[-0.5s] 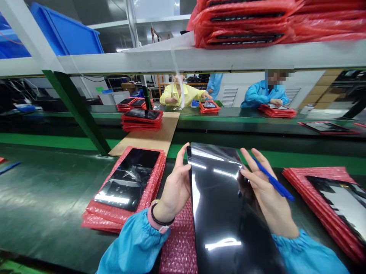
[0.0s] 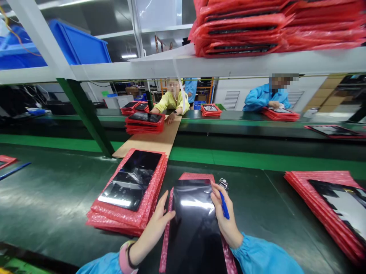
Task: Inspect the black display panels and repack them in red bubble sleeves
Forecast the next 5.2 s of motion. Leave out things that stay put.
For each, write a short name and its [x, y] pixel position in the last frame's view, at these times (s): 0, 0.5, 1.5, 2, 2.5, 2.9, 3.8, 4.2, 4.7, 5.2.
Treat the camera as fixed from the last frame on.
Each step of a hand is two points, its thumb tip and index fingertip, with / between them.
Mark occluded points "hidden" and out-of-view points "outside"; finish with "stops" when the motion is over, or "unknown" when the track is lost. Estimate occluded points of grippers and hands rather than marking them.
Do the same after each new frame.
black display panel: [194, 228] [195, 228] [138, 186] [130, 181] [123, 185] [126, 183] stops
red bubble sleeve: [196, 226] [195, 225] [139, 190] [131, 185] [127, 189] [127, 186] stops
blue pen: [224, 204] [217, 224] [232, 201] [237, 183] [264, 203] outside outside outside [218, 183] [264, 231]
black display panel: [343, 207] [343, 207] [343, 207] [343, 207] [343, 207] [343, 207] outside [287, 270] [198, 224] [219, 231]
red bubble sleeve: [335, 205] [335, 205] [335, 205] [335, 205] [335, 205] [335, 205] outside [276, 262] [195, 226] [218, 232]
stack of red bubble sleeves with panels: [332, 215] [332, 215] [332, 215] [332, 215] [332, 215] [332, 215] outside [270, 268] [196, 232] [219, 239]
left hand: [174, 210]/[168, 192] [179, 208]/[175, 206] [139, 167]/[138, 154] [130, 164]/[128, 160] [134, 158]/[128, 148] [253, 155]/[249, 149] unknown
right hand: [212, 193]/[212, 185] [211, 214]/[204, 201] [224, 192]/[221, 181] [229, 179]/[228, 169] [256, 194]/[258, 185] outside outside outside/[317, 250] [210, 177]/[209, 175] [252, 209]/[231, 208]

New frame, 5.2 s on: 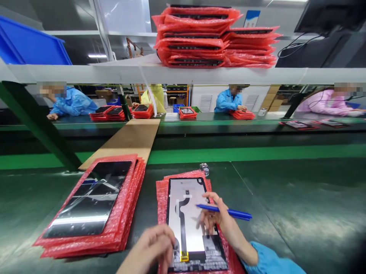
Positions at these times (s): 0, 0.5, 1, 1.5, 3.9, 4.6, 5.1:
blue pen: [226, 212] [230, 227] [232, 224] [254, 216] [228, 188] [203, 194] [223, 200]
black display panel: [193, 221] [193, 221] [193, 221] [187, 195] [182, 159] [165, 151] [153, 168]
left hand: [173, 239]/[175, 249] [165, 211]/[169, 199] [170, 203]/[172, 195] [178, 185]/[177, 173] [144, 147]/[147, 147] [126, 147]/[129, 145] unknown
right hand: [216, 196]/[203, 199] [208, 218]/[219, 233] [210, 212]/[219, 228] [234, 195]/[226, 191] [208, 174]/[200, 162] [181, 191]/[181, 161] [191, 185]/[182, 186]

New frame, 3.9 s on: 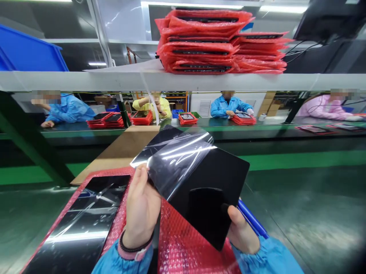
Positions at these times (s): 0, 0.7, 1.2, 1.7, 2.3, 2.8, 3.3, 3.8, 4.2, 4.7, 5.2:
blue pen: [252, 218] [224, 232] [256, 246] [261, 239] [241, 240] [217, 223] [270, 243] [289, 218] [266, 196] [262, 192] [256, 186]
black display panel: [192, 179] [170, 170] [157, 193] [159, 193] [175, 205] [175, 205] [194, 216] [211, 214] [213, 208] [212, 213] [208, 215]
left hand: [146, 165]/[148, 164] [124, 164]/[128, 163] unknown
right hand: [225, 199]/[210, 179] [195, 227]/[190, 181] [209, 220]/[194, 218] [219, 212]/[200, 208] [196, 223]/[189, 203] [193, 226]/[205, 181] [227, 206]/[228, 210] [250, 193]/[276, 199] [237, 178]/[246, 172] [234, 175]/[241, 171] [232, 173]/[238, 169]

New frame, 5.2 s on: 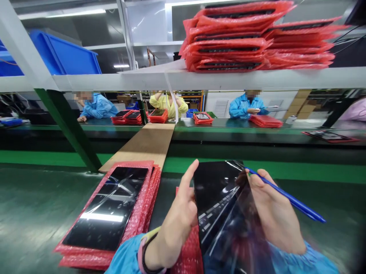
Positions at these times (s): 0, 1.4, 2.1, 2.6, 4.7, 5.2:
blue pen: [286, 196] [280, 195] [288, 202] [253, 192] hidden hidden
black display panel: [229, 217] [225, 219] [228, 220] hidden [134, 207] [117, 196]
red bubble sleeve: [192, 244] [192, 244] [192, 244] hidden [140, 214] [123, 205]
left hand: [194, 196]/[194, 162] [191, 184]/[191, 157] [210, 207]/[192, 161] unknown
right hand: [256, 178]/[262, 175] [248, 181]/[254, 173] [246, 184]/[262, 174] [237, 182]/[241, 178] unknown

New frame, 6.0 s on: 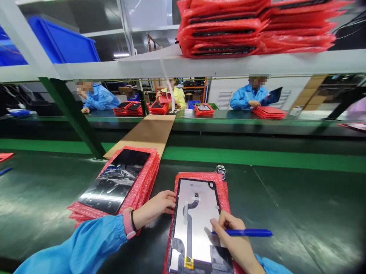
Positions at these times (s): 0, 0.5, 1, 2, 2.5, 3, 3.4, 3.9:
blue pen: [243, 233] [235, 237] [245, 225] [262, 199] [256, 174] [254, 187] [268, 198] hidden
black display panel: [198, 225] [198, 225] [200, 222] [195, 172] [193, 147] [203, 165] [216, 163] [210, 163]
left hand: [177, 207]/[178, 197] [177, 204]/[178, 196] [193, 214]/[191, 191] [180, 155]/[173, 141] [181, 161]/[187, 162] [213, 211]/[216, 205] [184, 164]/[184, 169] [172, 148]/[171, 154]
right hand: [210, 218]/[224, 234] [210, 233]/[226, 245] [218, 214]/[223, 227] [222, 173]/[227, 183] [237, 158]/[233, 141] [236, 178]/[221, 161] [251, 184]/[225, 159] unknown

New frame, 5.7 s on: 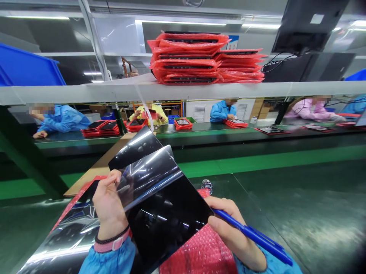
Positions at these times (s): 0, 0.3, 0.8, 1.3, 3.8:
blue pen: [252, 236] [246, 227] [233, 240] [215, 226] [247, 199]
black display panel: [157, 198] [164, 202] [170, 207] [170, 208] [201, 216]
right hand: [209, 218]/[202, 204] [202, 210]/[203, 223] [189, 233]/[181, 198] [190, 234]/[206, 183] [223, 181]/[234, 180]

